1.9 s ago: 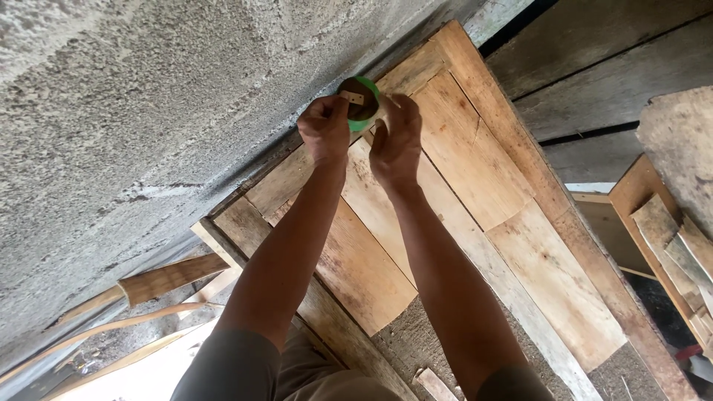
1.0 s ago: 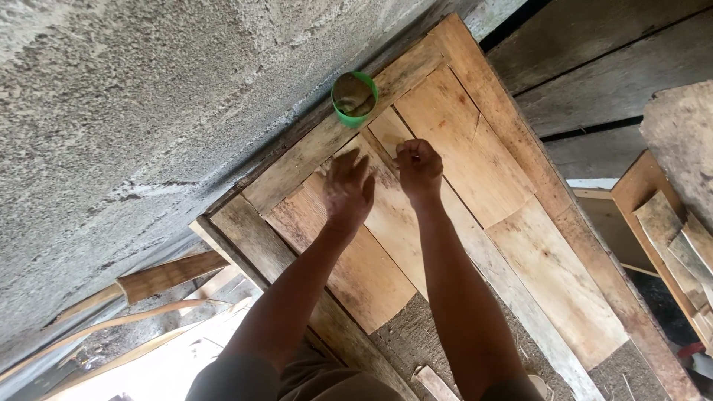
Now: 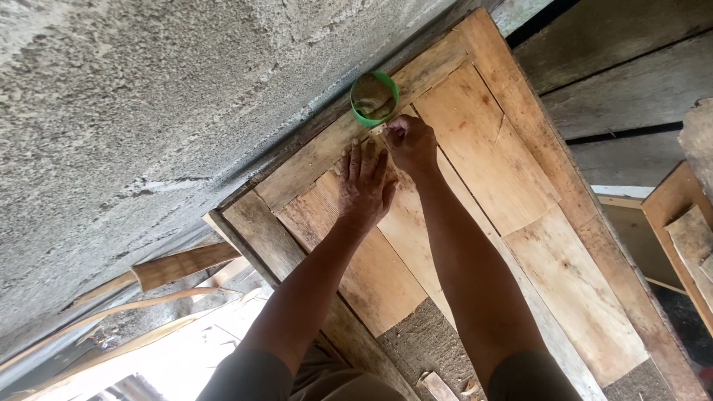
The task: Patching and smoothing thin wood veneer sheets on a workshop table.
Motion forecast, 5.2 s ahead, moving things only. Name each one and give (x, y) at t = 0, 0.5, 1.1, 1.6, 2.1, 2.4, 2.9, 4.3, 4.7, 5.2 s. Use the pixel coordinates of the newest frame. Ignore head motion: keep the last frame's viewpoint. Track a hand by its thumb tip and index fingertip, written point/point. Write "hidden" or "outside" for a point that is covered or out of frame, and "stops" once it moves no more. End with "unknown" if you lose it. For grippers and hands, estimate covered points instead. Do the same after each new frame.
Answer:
right hand: (390, 129)/(389, 128) (390, 130)/(390, 123) (390, 126)/(390, 124) (384, 122)/(386, 122) (386, 121)/(397, 118) (377, 121)/(395, 119) (372, 125)/(393, 119) (376, 121)/(395, 118) (365, 127)/(393, 116) (375, 117)/(389, 119)

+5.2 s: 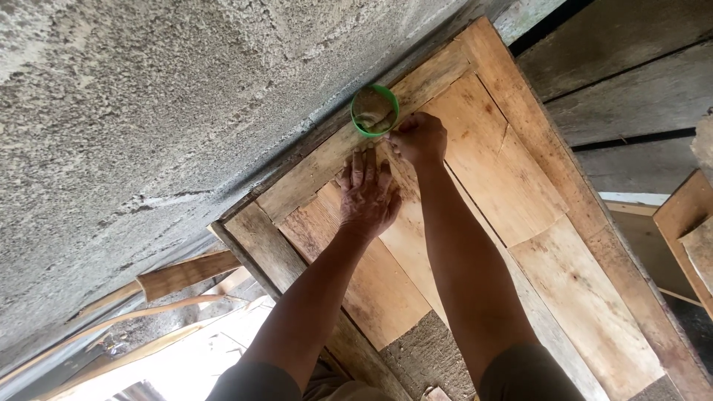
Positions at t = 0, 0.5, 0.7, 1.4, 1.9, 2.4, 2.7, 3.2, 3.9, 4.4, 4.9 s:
right hand: (387, 133)/(400, 134) (389, 133)/(406, 135) (382, 138)/(409, 131) (385, 135)/(407, 135) (390, 132)/(408, 135) (388, 153)/(402, 138) (407, 206)/(413, 194) (419, 348)/(422, 344) (442, 352)/(447, 349) (405, 178)/(424, 139) (369, 130)/(375, 73)

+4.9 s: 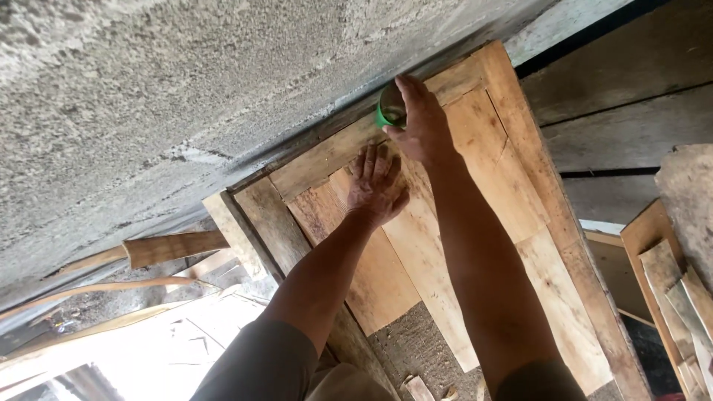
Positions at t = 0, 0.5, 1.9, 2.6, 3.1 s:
green plastic cup with sponge: (393, 108) (398, 126) (410, 134) stops
left hand: (406, 190)/(396, 155) (406, 189)/(394, 153) (403, 186)/(388, 160) (378, 287)/(376, 267) (369, 339)/(371, 314)
right hand: (387, 127)/(400, 75) (395, 147)/(401, 95) (413, 181)/(452, 125) (420, 369)/(437, 356) outside/(421, 395)

